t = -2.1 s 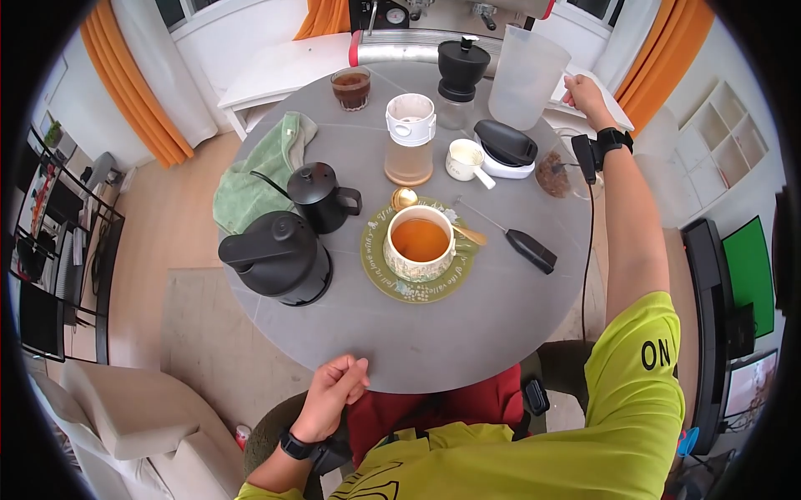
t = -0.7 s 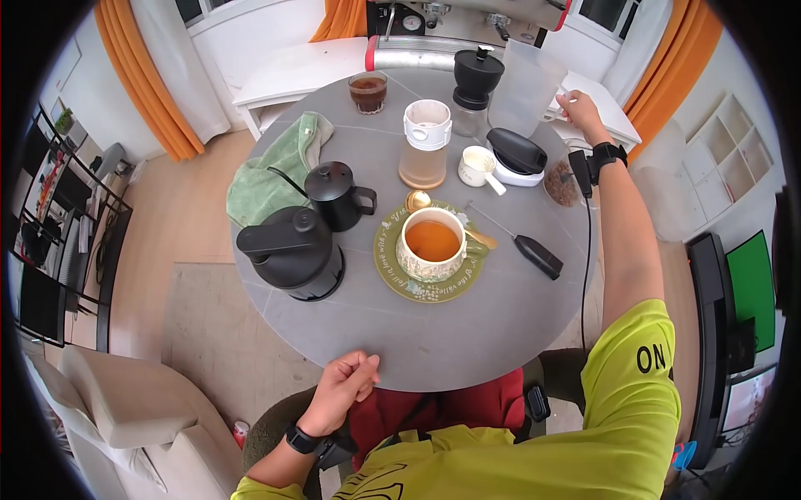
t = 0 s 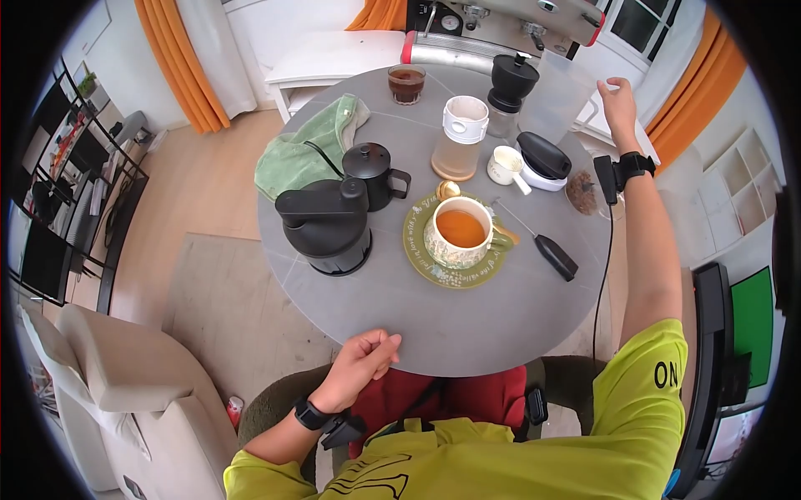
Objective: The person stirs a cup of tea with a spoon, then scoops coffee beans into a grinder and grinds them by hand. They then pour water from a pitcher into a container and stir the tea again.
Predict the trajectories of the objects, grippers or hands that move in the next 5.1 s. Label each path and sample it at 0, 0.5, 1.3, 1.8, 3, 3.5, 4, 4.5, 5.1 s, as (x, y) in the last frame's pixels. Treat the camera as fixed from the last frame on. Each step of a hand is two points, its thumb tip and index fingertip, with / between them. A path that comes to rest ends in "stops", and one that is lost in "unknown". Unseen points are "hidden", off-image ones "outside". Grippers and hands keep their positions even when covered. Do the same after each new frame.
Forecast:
white cup-shaped filter: (466, 119) (466, 118) (466, 118) (466, 118) (466, 115) (473, 104) (520, 108) (515, 143) (513, 145)
right hand: (597, 80)/(609, 81) (458, 122)/(468, 84) (460, 131)/(464, 85) (458, 128)/(470, 87) (456, 119)/(475, 81) (460, 109)/(483, 70) (512, 110)/(532, 79) (508, 147)/(522, 113) (468, 159)/(466, 100)

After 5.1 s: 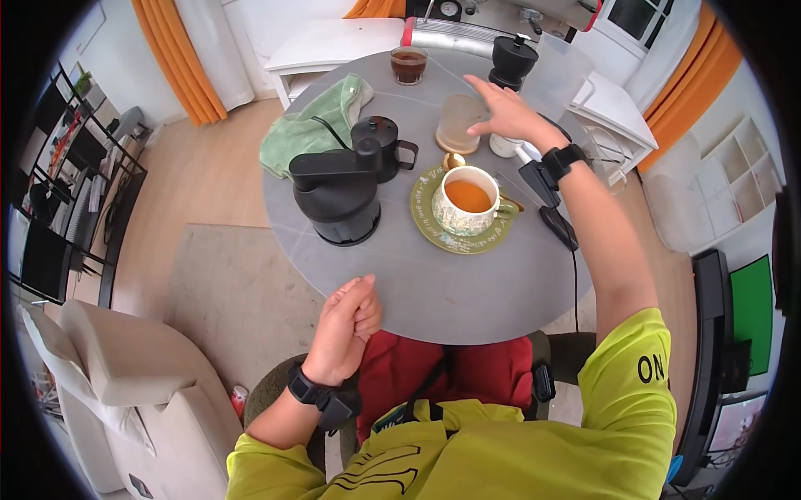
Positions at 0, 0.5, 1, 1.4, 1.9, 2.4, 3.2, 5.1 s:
frosted glass tumbler: (459, 124) (450, 123) (453, 124) (456, 124) (460, 124) (451, 121) (440, 118) (438, 119)
right hand: (472, 131)/(469, 77) (453, 129)/(446, 74) (461, 131)/(449, 80) (467, 116)/(481, 62) (443, 128)/(483, 105) (437, 122)/(460, 112) (427, 123)/(452, 108) (433, 133)/(438, 107)

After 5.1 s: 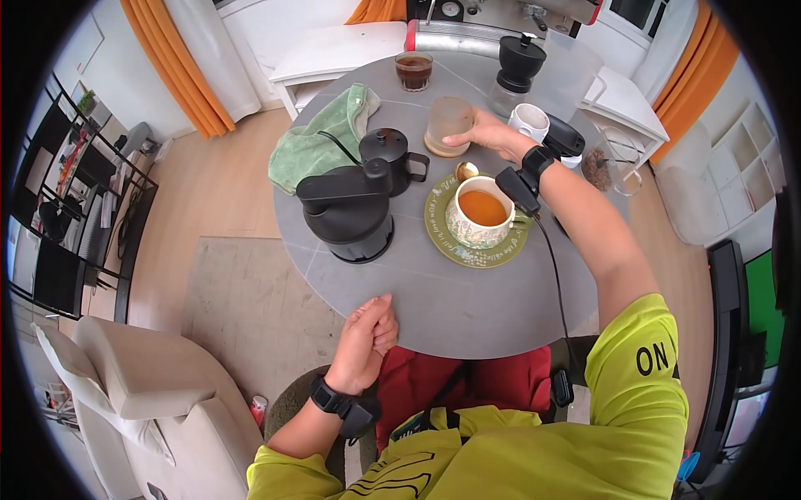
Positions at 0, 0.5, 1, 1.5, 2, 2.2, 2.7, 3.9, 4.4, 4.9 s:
white cup-shaped filter: (529, 122) (529, 122) (529, 122) (529, 122) (527, 125) (519, 123) (506, 122) (505, 122) (507, 110) (452, 86)
small white milk cup with handle: (515, 150) (515, 150) (515, 150) (515, 150) (517, 148) (509, 146) (498, 146) stops
right hand: (444, 143)/(447, 114) (445, 137)/(451, 107) (444, 136)/(450, 107) (561, 110)/(562, 92) (531, 164)/(534, 167) (526, 160)/(526, 163) (516, 160)/(517, 162) (510, 134)/(530, 101) (502, 117)/(519, 84) (446, 93)/(463, 56)

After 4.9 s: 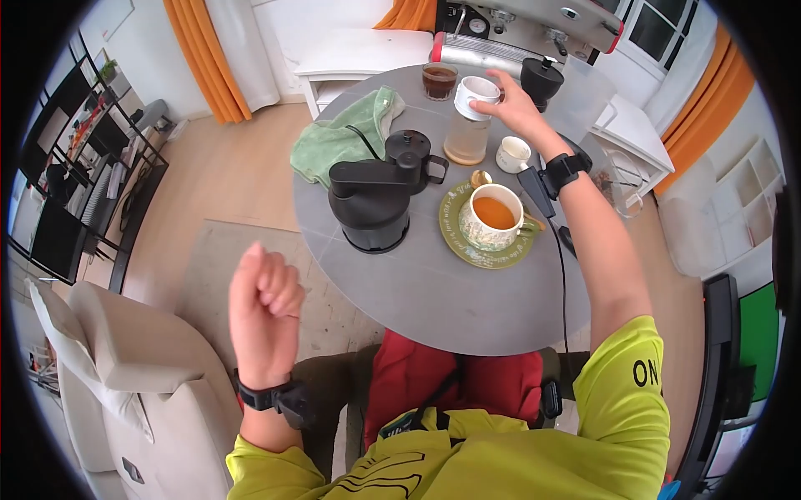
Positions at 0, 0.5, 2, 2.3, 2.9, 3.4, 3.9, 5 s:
small white milk cup with handle: (513, 155) (513, 155) (528, 76) (503, 67) (494, 56) (485, 65) (504, 63) (525, 158)
left hand: (251, 247)/(258, 289) (362, 274)/(358, 218) (374, 283)/(379, 275) (379, 288)/(383, 281) (390, 292)/(394, 289) (391, 293)/(396, 291) unknown
right hand: (471, 104)/(489, 72) (468, 111)/(484, 82) (542, 88)/(533, 99) (516, 81)/(514, 94) (514, 74)/(525, 75) (510, 81)/(523, 83) (522, 83)/(531, 88) (541, 163)/(536, 181)

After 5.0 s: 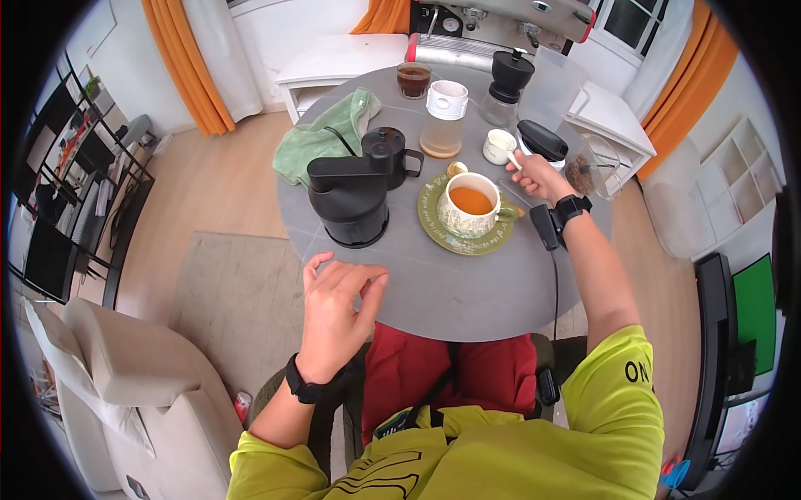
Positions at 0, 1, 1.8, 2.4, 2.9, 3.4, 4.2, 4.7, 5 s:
black handheld milk frother: hidden (574, 234) (491, 43) (492, 47) (468, 51) (461, 47) (460, 48) (444, 55) (443, 59)
left hand: (378, 280)/(381, 279) (396, 291)/(399, 291) (396, 300)/(400, 298) (395, 298)/(399, 296) (325, 254)/(327, 288) (303, 245)/(298, 284) (307, 248)/(303, 283) (276, 239)/(277, 269) (276, 239)/(275, 266)
right hand: (516, 150)/(513, 169) (561, 227)/(564, 214) (502, 41)/(503, 37) (500, 43)/(504, 39) (477, 48)/(475, 43) (471, 45)/(468, 41) (471, 45)/(468, 43) (481, 46)/(466, 41) (472, 37)/(455, 38)

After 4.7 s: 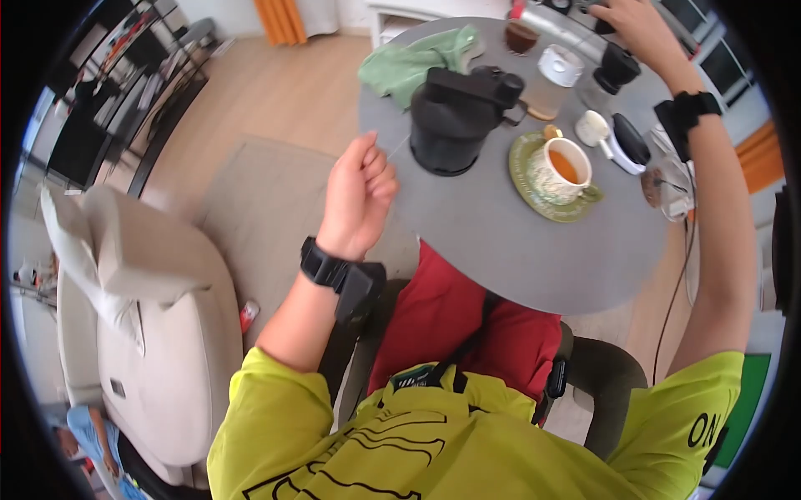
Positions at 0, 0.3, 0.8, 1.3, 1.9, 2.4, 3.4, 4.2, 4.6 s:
black handheld milk frother: (607, 24) (605, 25) (610, 25) (621, 29) (619, 37) (681, 78) (634, 220) hidden hidden
left hand: (370, 135)/(362, 167) (369, 135)/(360, 164) (413, 150)/(399, 182) (456, 205)/(446, 202) (451, 178)/(438, 193) (456, 187)/(444, 197) (466, 201)/(454, 210) (466, 239)/(462, 225) (463, 239)/(461, 223)
right hand: (617, 31)/(605, 21) (610, 20)/(592, 14) (617, 28)/(608, 22) (625, 28)/(618, 23) (632, 40)/(616, 23) (675, 86)/(678, 66) (625, 224)/(631, 209) (611, 110)/(621, 85) (560, 67)/(577, 44)

